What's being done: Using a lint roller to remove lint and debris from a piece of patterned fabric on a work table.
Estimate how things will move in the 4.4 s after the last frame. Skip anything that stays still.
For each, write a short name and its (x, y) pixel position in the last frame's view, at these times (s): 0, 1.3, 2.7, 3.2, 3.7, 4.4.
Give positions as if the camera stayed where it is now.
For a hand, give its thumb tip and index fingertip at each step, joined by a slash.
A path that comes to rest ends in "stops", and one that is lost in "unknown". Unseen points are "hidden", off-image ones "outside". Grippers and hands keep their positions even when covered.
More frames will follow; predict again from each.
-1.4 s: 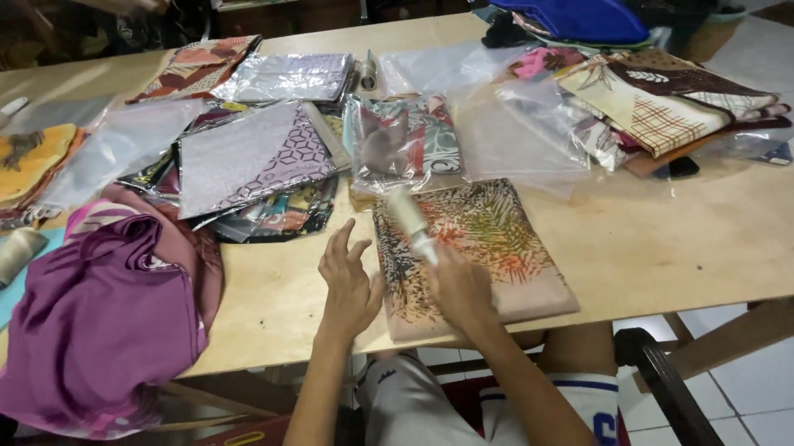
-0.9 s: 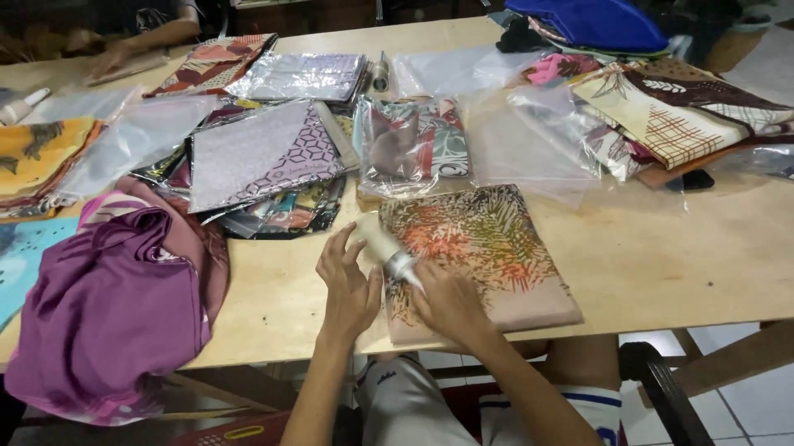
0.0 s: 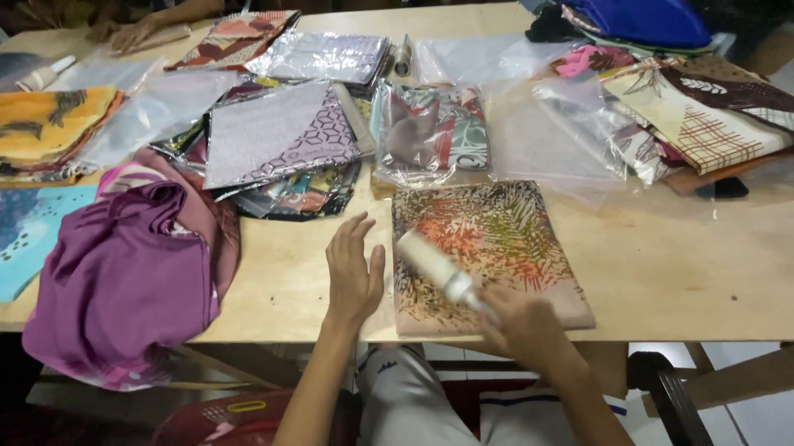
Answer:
lint roller with white handle: (443, 275) (516, 319) (524, 222) (539, 215) (538, 217) (500, 222)
left hand: (382, 251)/(372, 222) (414, 280)/(409, 256) (411, 282)/(407, 260) (409, 279)/(405, 260) (408, 282)/(400, 248) (411, 282)/(400, 249)
right hand: (479, 319)/(475, 293) (565, 310)/(542, 304) (553, 247)/(555, 239) (520, 244)/(541, 252) (524, 250)/(536, 255) (492, 258)/(509, 263)

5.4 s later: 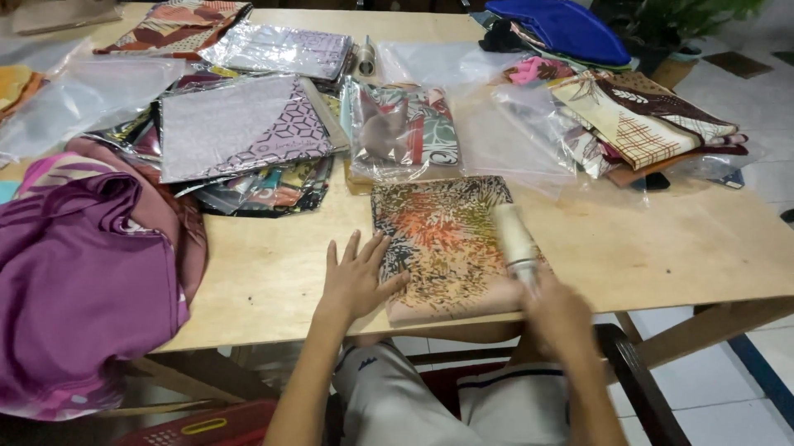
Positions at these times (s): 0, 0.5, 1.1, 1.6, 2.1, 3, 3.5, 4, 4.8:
lint roller with white handle: (517, 247) (503, 265) (462, 274) (457, 261) (473, 233) (453, 204) (391, 220) (372, 248) (441, 347)
left hand: (407, 276)/(387, 239) (412, 286)/(383, 236) (414, 293)/(382, 235) (413, 294)/(380, 235) (414, 292)/(386, 237) (413, 291)/(384, 235) (413, 292)/(368, 209) (349, 246)/(344, 208) (327, 234)/(330, 205)
right hand: (514, 286)/(530, 285) (516, 312)/(528, 305) (492, 307)/(506, 302) (479, 297)/(496, 284) (488, 271)/(502, 273) (465, 238)/(479, 239) (398, 265)/(410, 261) (412, 275)/(414, 266) (485, 309)/(482, 313)

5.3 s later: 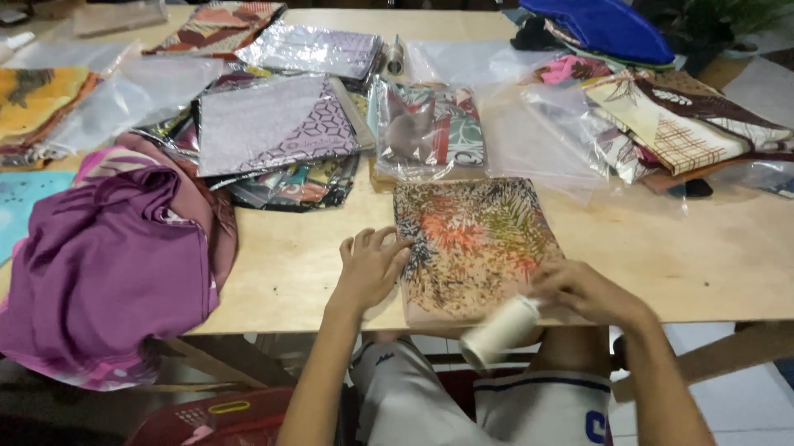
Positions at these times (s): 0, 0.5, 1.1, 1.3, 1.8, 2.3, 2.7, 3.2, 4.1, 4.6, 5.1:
lint roller with white handle: (506, 328) (551, 317) (584, 337) (514, 259) (466, 367) (441, 176) (466, 179) (509, 180) (524, 197) (522, 202) (509, 214)
left hand: (407, 252)/(411, 241) (420, 270)/(411, 245) (422, 275)/(400, 243) (401, 259)/(393, 246) (384, 234)/(382, 220) (434, 271)/(384, 227) (440, 268)/(389, 227) stops
right hand: (538, 300)/(526, 299) (593, 300)/(569, 293) (644, 302)/(605, 304) (554, 266)/(545, 257) (502, 317)/(483, 315) (468, 193)/(465, 185) (498, 197)/(493, 190) (545, 196)/(540, 186) (558, 196)/(553, 188) (561, 198)/(554, 189) (550, 212)/(545, 203)

